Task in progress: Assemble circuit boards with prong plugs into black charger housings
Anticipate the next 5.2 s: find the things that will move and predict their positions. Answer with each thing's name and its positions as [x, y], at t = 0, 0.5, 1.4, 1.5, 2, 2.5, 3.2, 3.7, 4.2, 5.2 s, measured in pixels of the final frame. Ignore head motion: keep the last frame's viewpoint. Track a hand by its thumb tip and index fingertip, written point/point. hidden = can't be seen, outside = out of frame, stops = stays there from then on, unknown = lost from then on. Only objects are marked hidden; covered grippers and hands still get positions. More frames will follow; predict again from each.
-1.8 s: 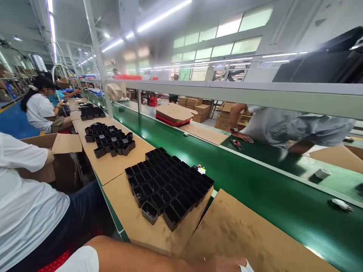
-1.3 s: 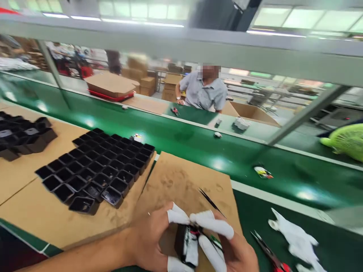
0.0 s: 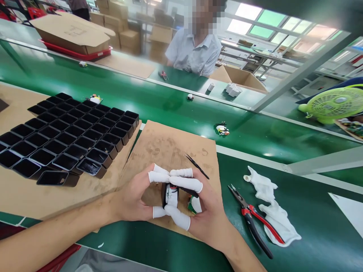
black charger housing: [170, 196] [170, 196] [163, 177] [161, 175] [182, 203] outside [145, 269] [137, 250] [122, 254] [129, 268]
green circuit board with prong plug: [172, 196] [173, 197] [168, 176] [166, 174] hidden hidden [166, 264] [155, 246] [141, 253] [148, 268]
left hand: [170, 208]/[175, 183] [172, 211]/[177, 182] [169, 186]/[165, 166] [165, 183]/[163, 165] [166, 212]/[190, 212] outside outside/[145, 244] [137, 271]/[135, 214] outside/[125, 224] outside/[129, 233]
right hand: [165, 209]/[168, 176] [178, 195]/[171, 177] [174, 196]/[168, 188] [168, 197]/[163, 183] [168, 217]/[186, 199] outside/[179, 260] outside/[165, 251] outside/[159, 224] [139, 271]/[145, 245] outside/[159, 262]

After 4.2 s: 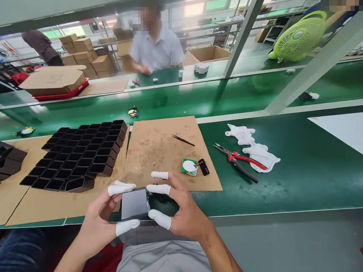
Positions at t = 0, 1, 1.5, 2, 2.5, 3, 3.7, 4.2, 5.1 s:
black charger housing: [134, 204] [142, 212] [141, 215] [141, 213] [141, 213] [140, 214] [135, 212] [138, 214] [140, 213]
green circuit board with prong plug: [148, 201] [156, 210] [155, 212] [155, 212] [156, 212] [154, 211] [150, 209] [153, 211] [155, 211]
left hand: [138, 219]/[132, 188] [143, 233]/[139, 195] [141, 236]/[137, 198] [143, 235]/[137, 199] [144, 236]/[138, 199] [143, 232]/[138, 199] [134, 228]/[132, 198] [139, 232]/[137, 197] [138, 231]/[138, 195]
right hand: [151, 213]/[146, 192] [158, 228]/[160, 200] [156, 230]/[158, 202] [158, 229]/[159, 202] [158, 229]/[160, 201] [158, 227]/[157, 200] [151, 221]/[148, 202] [154, 223]/[156, 204] [155, 229]/[159, 204]

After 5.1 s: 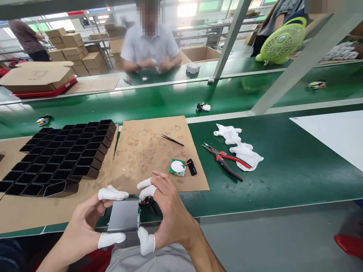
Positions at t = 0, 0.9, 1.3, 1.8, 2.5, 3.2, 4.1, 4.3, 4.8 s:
black charger housing: [124, 215] [150, 149] [151, 150] [149, 152] [150, 151] [150, 152] [151, 152] [151, 153] [144, 150]
green circuit board with prong plug: [140, 212] [161, 148] [162, 149] [160, 150] [161, 150] [161, 151] [162, 150] [162, 151] [153, 148]
left hand: [121, 235]/[123, 197] [153, 160]/[146, 140] [154, 162]/[146, 144] [153, 163]/[145, 145] [154, 162]/[145, 145] [154, 165]/[146, 146] [155, 163]/[147, 145] [153, 163]/[145, 144] [148, 158]/[144, 146]
right hand: [139, 231]/[143, 205] [163, 155]/[164, 146] [164, 157]/[163, 148] [164, 159]/[162, 148] [163, 157]/[161, 148] [165, 159]/[165, 149] [163, 157]/[162, 150] [166, 151]/[165, 149] [203, 140]/[207, 145]

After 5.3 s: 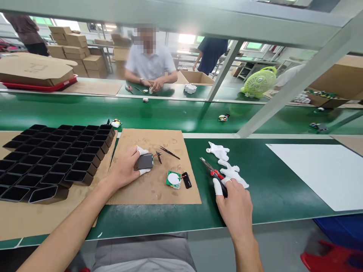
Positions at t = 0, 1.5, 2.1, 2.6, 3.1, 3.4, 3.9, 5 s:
black charger housing: [145, 162] [147, 166] [150, 163] [132, 144] [138, 148] [139, 147] [141, 148] [137, 148]
green circuit board with prong plug: [153, 160] [157, 165] [160, 163] [181, 152] [154, 163] stops
red-handled pliers: [216, 174] [179, 174] [179, 173] [207, 165] [175, 163] [177, 162] [203, 150] [172, 142]
left hand: [149, 167]/[150, 155] [145, 167]/[153, 155] [141, 164]/[152, 154] [132, 148]/[131, 134] [137, 152]/[136, 140] [139, 153]/[137, 140] [145, 153]/[139, 142] [143, 153]/[135, 143]
right hand: [217, 182]/[219, 191] [178, 179]/[181, 169] [180, 178]/[183, 180] [205, 168]/[205, 167] [175, 162]/[194, 168] [176, 160]/[197, 164] [203, 148]/[211, 155] [178, 187]/[177, 172]

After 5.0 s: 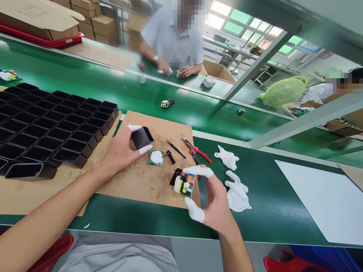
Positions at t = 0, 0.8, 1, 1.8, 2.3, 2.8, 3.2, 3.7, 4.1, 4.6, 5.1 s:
black charger housing: [142, 138] [157, 161] [158, 167] [161, 170] [161, 171] [161, 170] [164, 172] [162, 171] [161, 172] [161, 172] [161, 166]
green circuit board with prong plug: [184, 184] [198, 171] [193, 164] [173, 171] [171, 171] [174, 171] [179, 174] [172, 172] [169, 172] [167, 172] [165, 165]
left hand: [147, 145]/[140, 131] [159, 170]/[157, 149] [163, 180]/[160, 155] [166, 183]/[171, 153] [166, 184]/[171, 154] [167, 185]/[172, 155] [166, 184]/[173, 156] [168, 185]/[174, 156] [168, 185]/[173, 157] [168, 185]/[171, 159] [167, 183]/[171, 154]
right hand: [182, 193]/[185, 176] [191, 181]/[193, 171] [194, 181]/[196, 151] [167, 193]/[175, 158] [167, 188]/[173, 158] [168, 190]/[180, 158] [172, 195]/[183, 160] [166, 187]/[175, 160] [166, 184]/[173, 161] [163, 183]/[167, 160] [160, 174]/[166, 154]

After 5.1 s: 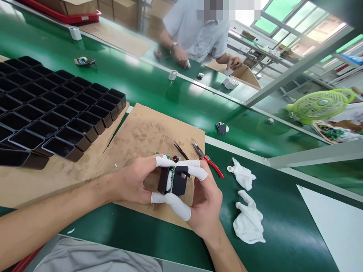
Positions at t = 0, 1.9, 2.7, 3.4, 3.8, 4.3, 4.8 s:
black charger housing: [165, 180] [162, 173] [164, 172] [145, 130] [144, 137] [146, 152] [181, 199]
green circuit board with prong plug: [171, 180] [168, 175] [169, 173] [148, 125] [153, 128] hidden hidden
green circuit board with prong plug: [222, 128] [222, 128] [222, 128] [174, 100] [161, 128] stops
left hand: [170, 200]/[180, 167] [166, 189]/[167, 163] [171, 190]/[168, 159] [153, 134]/[143, 123] [151, 142]/[140, 123] [147, 152]/[147, 137] [174, 221]/[166, 179]

